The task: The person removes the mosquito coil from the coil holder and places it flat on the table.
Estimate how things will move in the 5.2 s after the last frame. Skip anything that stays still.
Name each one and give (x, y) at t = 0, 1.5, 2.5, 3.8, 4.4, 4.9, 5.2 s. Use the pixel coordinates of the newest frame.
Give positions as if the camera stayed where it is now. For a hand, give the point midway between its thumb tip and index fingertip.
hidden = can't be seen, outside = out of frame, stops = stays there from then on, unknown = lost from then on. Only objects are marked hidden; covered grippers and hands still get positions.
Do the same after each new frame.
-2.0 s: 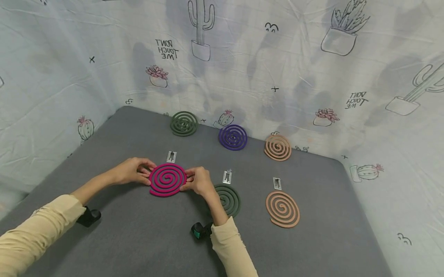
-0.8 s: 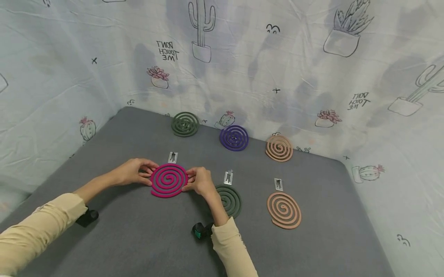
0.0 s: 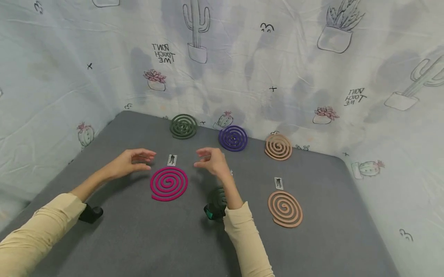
left hand: (149, 162) (167, 124) (169, 128) (169, 126) (169, 128) (168, 131) (168, 133)
right hand: (192, 160) (192, 128) (193, 129) (193, 129) (193, 131) (192, 133) (192, 136)

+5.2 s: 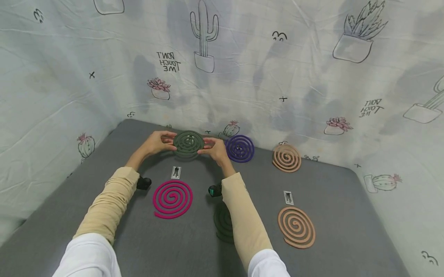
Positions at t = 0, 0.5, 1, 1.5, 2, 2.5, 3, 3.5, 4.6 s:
dark green mosquito coil: (189, 142) (187, 146) (187, 151) (187, 152) stops
left hand: (173, 142) (172, 145) (172, 148) (172, 150) (172, 150) (171, 151) (188, 133) (218, 137) (226, 147)
right hand: (197, 146) (196, 149) (196, 154) (195, 156) (194, 156) (194, 155) (232, 136) (260, 145) (251, 152)

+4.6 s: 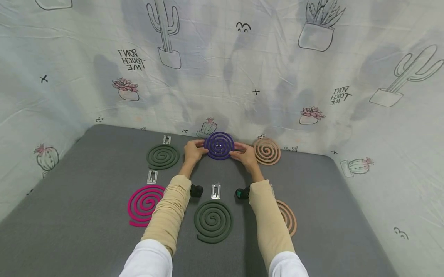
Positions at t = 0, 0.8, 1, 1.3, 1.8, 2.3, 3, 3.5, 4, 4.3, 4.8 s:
purple mosquito coil: (219, 145) (223, 145) (223, 144) (223, 142) (223, 142) (224, 144) (224, 148) (224, 149) (225, 148) (227, 149) (226, 152)
left hand: (203, 145) (207, 143) (208, 143) (209, 144) (206, 141) (207, 142) (209, 146) (209, 149) stops

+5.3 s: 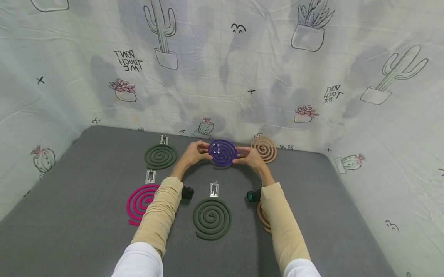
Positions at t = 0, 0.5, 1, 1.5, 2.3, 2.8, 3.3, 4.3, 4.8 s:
purple mosquito coil: (222, 153) (222, 152) (220, 152) (220, 155) (218, 159) (218, 162) stops
left hand: (208, 152) (207, 152) (206, 151) (205, 155) (203, 159) (202, 163) stops
right hand: (232, 155) (232, 155) (231, 155) (231, 157) (229, 161) (228, 165) stops

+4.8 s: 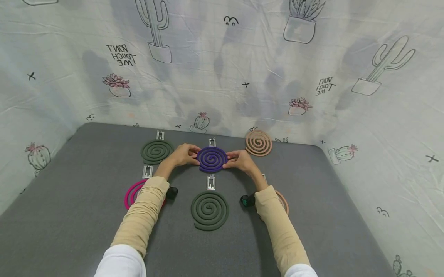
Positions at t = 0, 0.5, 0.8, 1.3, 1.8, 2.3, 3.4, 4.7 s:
left hand: (197, 157) (197, 158) (197, 158) (198, 158) (197, 154) (213, 152) (260, 150) (249, 143)
right hand: (222, 161) (223, 162) (223, 162) (224, 163) (225, 158) (238, 151) (268, 152) (272, 148)

